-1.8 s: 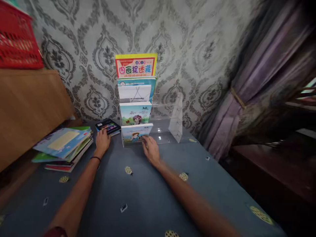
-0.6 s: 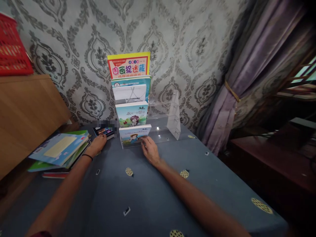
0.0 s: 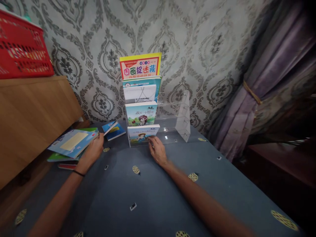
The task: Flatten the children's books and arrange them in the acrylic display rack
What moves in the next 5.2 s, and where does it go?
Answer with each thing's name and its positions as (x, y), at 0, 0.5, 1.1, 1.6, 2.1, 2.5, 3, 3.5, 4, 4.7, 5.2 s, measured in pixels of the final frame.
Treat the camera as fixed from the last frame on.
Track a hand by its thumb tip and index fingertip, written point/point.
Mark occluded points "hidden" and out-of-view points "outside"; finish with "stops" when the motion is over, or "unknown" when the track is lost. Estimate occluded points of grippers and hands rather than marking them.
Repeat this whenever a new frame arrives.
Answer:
dark navy military sports book: (108, 130) (119, 170) (143, 191) (142, 191) (143, 189) (139, 190) (140, 190) (139, 189) (138, 186) (138, 170) (135, 179)
left hand: (98, 143)/(103, 139) (111, 194)/(121, 183) (134, 180)/(139, 171) (127, 176)/(131, 167) (129, 178)/(131, 169) (145, 197)/(149, 184) (122, 195)/(124, 182) (141, 213)/(141, 194) (139, 204)/(140, 196) (116, 172)/(112, 186) (119, 172)/(118, 179)
right hand: (150, 143)/(145, 138) (150, 143)/(146, 138) (138, 165)/(132, 160) (138, 185)/(138, 168) (158, 209)/(155, 183) (158, 210)/(155, 184) (159, 212)/(154, 189) (157, 220)/(150, 196) (166, 199)/(155, 194) (149, 180)/(149, 180) (145, 195)/(148, 190)

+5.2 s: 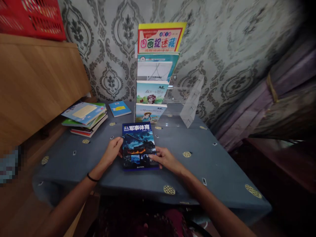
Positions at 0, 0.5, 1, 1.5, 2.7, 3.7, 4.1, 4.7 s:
dark navy military sports book: (139, 146) (141, 154) stops
left hand: (126, 139)/(124, 145) (130, 149)/(131, 143) (130, 149)/(131, 144) (130, 148)/(131, 144) (130, 133)/(134, 133) (130, 139)/(134, 140) (131, 145)/(133, 142) (131, 147)/(134, 144)
right hand: (146, 157)/(148, 156) (138, 145)/(134, 144) (131, 142)/(133, 135) (151, 140)/(147, 135) (142, 142)/(140, 138) (140, 142)/(140, 134) (140, 138)/(136, 133) (148, 140)/(146, 134)

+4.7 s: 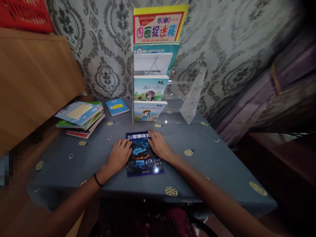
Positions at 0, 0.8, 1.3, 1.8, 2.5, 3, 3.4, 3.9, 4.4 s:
dark navy military sports book: (143, 153) (142, 154) (147, 124) (154, 97) (149, 107) stops
left hand: (131, 148)/(133, 144) (130, 143)/(127, 136) (136, 120)/(135, 115) (143, 98)/(143, 92) (137, 109)/(136, 105) (137, 108)/(137, 111) stops
right hand: (148, 139)/(146, 132) (150, 163)/(149, 149) (158, 132)/(153, 130) (163, 106)/(159, 106) (160, 113)/(159, 112) stops

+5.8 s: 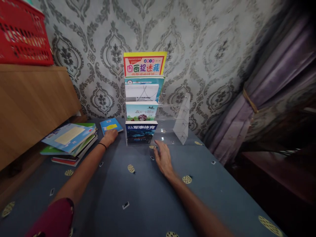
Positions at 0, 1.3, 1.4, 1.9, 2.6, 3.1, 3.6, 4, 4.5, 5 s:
light blue book with yellow heart: (111, 126) (121, 185) (120, 185) (121, 185) (119, 185) (118, 186) (118, 186) (117, 185) (119, 186) (117, 183)
left hand: (118, 139)/(118, 134) (117, 167)/(121, 160) (112, 162)/(116, 155) (109, 161)/(115, 154) (96, 185)/(99, 174) (95, 190)/(100, 182) (104, 185)/(105, 172) outside/(144, 205) (136, 195)/(134, 169) (122, 232)/(130, 207)
right hand: (155, 148)/(153, 141) (130, 174)/(125, 169) (130, 174)/(125, 169) (108, 184)/(109, 166) (116, 183)/(117, 168) (96, 179)/(100, 164) (134, 184)/(130, 170) (138, 182)/(131, 170) (142, 176)/(139, 162) (115, 205)/(109, 187)

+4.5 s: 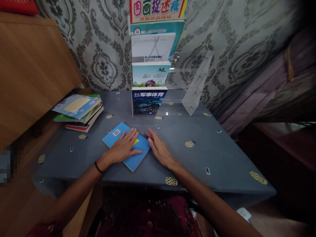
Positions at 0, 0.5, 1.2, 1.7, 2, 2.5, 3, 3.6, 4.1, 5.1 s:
light blue book with yellow heart: (128, 145) (127, 143) (128, 145) (134, 137) (142, 132) (142, 143) (142, 145) (142, 145) (143, 145) (140, 146)
left hand: (143, 154)/(140, 135) (132, 176)/(138, 162) (123, 161)/(128, 145) (129, 136)/(125, 143) (125, 123)/(121, 136) (126, 131)/(122, 141) (129, 144)/(132, 139) (129, 144)/(132, 139) (155, 160)/(159, 144) (132, 144)/(128, 133)
right hand: (149, 140)/(146, 129) (125, 159)/(119, 147) (140, 164)/(136, 143) (147, 145)/(146, 141) (149, 144)/(146, 140) (148, 144)/(148, 141) (127, 144)/(122, 135) (139, 127)/(135, 122) (146, 122)/(140, 119) (146, 155)/(143, 143)

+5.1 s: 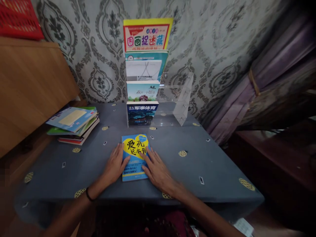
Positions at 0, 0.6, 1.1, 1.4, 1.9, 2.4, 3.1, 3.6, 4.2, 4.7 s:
light blue book with yellow heart: (136, 157) (136, 153) (134, 148) (137, 144) (140, 131) (141, 125) (146, 103) (146, 103) (144, 107) (146, 108)
left hand: (127, 156)/(123, 144) (127, 145)/(127, 145) (125, 140)/(123, 139) (127, 134)/(127, 132) (126, 129)/(129, 127) (128, 130)/(128, 130) (133, 107)/(133, 105) (133, 106)/(133, 106) (133, 110)/(131, 111) (133, 110)/(132, 112)
right hand: (142, 166)/(139, 154) (141, 162)/(139, 149) (143, 142)/(142, 135) (146, 143)/(141, 139) (150, 136)/(145, 130) (151, 129)/(146, 123) (155, 107)/(151, 101) (154, 105)/(150, 102) (152, 108)/(149, 106) (153, 110)/(150, 110)

